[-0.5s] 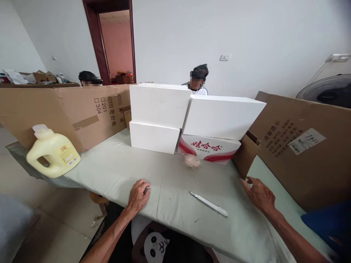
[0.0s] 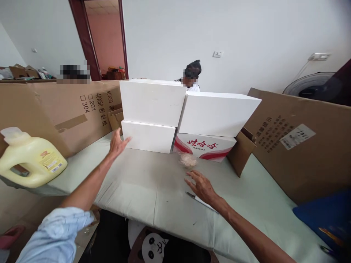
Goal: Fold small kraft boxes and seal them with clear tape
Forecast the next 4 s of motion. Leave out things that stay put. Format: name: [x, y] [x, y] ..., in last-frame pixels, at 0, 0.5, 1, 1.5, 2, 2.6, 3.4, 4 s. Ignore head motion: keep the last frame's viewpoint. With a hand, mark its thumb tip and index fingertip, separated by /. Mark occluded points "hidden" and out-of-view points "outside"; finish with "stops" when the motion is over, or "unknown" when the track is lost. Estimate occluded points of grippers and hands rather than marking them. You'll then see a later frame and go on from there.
small open kraft box: [116, 121] [116, 121] [107, 129] [108, 136] [106, 182] hidden outside [153, 229]
left hand: [131, 138]/[123, 129] [130, 134]/[126, 127] [99, 131]/[92, 124] [96, 137]/[93, 141] [85, 186]/[83, 188] [113, 224]/[113, 229] [113, 220]/[123, 202] [115, 206]/[112, 186]
right hand: [188, 178]/[186, 175] [192, 199]/[190, 192] [200, 201]/[199, 195] [200, 194]/[200, 197] [199, 198]/[197, 193] [166, 232]/[169, 199] [174, 212]/[176, 190] [166, 220]/[170, 179]

